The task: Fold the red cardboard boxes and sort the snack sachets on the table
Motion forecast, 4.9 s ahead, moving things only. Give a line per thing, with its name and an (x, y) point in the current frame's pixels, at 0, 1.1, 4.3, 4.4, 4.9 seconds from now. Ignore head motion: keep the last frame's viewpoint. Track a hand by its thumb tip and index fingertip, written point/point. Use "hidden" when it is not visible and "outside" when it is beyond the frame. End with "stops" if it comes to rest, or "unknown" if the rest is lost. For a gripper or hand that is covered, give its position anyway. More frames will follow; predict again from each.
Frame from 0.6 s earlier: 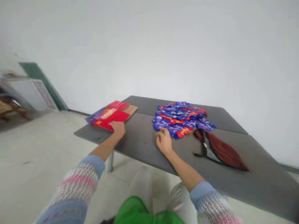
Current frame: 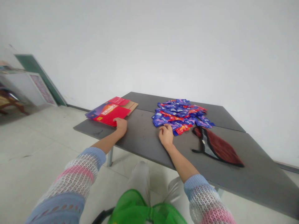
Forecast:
red cardboard box: (112, 111) (147, 112) (169, 141) (170, 139) (175, 141)
left hand: (131, 119)/(130, 120) (116, 73)/(116, 79) unknown
right hand: (162, 130)/(159, 129) (180, 117)/(182, 110) (208, 112)/(195, 114) (206, 114)/(193, 118) (234, 180)/(216, 160)

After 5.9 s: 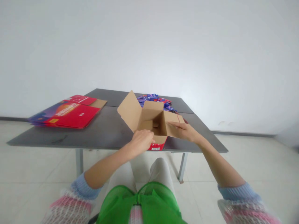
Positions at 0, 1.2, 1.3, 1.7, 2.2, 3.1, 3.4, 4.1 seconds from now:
red cardboard box: (152, 124) (152, 126) (152, 127) (152, 126) (155, 122) (174, 119) (201, 94) (190, 99)
left hand: (154, 140)/(150, 141) (157, 141)/(158, 142) (157, 141)/(158, 142) (158, 142)/(157, 143) (162, 142)/(159, 143) (160, 159)/(159, 161) (147, 128)/(148, 131) (143, 127)/(145, 129)
right hand: (174, 129)/(167, 124) (148, 131)/(149, 129) (146, 130)/(147, 127) unknown

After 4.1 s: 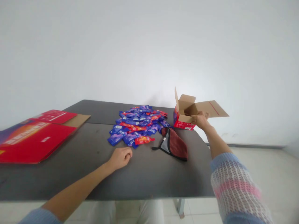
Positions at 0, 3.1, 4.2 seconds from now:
red cardboard box: (188, 114) (174, 109) (174, 109)
left hand: (127, 155)/(130, 158) (32, 154)/(49, 139) outside/(14, 142)
right hand: (193, 122)/(192, 120) (158, 136)/(154, 127) (145, 169)/(151, 158)

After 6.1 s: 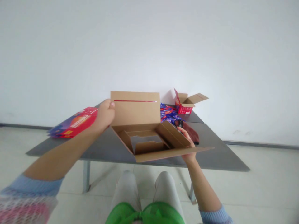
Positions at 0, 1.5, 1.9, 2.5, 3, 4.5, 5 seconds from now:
red cardboard box: (147, 132) (160, 139) (160, 137) (161, 139) (163, 135) (158, 139) (159, 140)
left hand: (113, 104)/(115, 107) (141, 139)/(147, 142) (142, 141)/(119, 127) unknown

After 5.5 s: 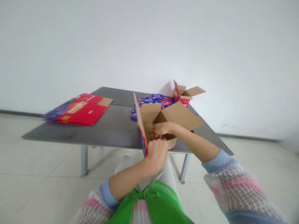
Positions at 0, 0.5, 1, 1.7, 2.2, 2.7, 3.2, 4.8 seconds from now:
red cardboard box: (157, 126) (154, 124) (152, 123) (154, 122) (154, 121) (156, 122) (156, 123) (196, 106)
brown cloth with black trim: (194, 127) (194, 127) (187, 125) (177, 132) (177, 129) stops
left hand: (168, 145)/(163, 145) (163, 141)/(160, 141) (163, 142)/(159, 142) (165, 141)/(161, 140) (157, 138)/(161, 129) (159, 139)/(161, 130) (131, 140)/(119, 139) (143, 129)/(144, 129)

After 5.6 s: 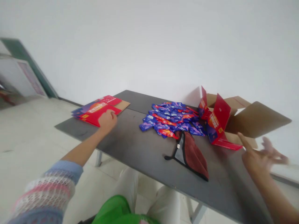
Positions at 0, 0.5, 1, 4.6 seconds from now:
red cardboard box: (100, 110) (103, 110) (105, 110) (152, 144)

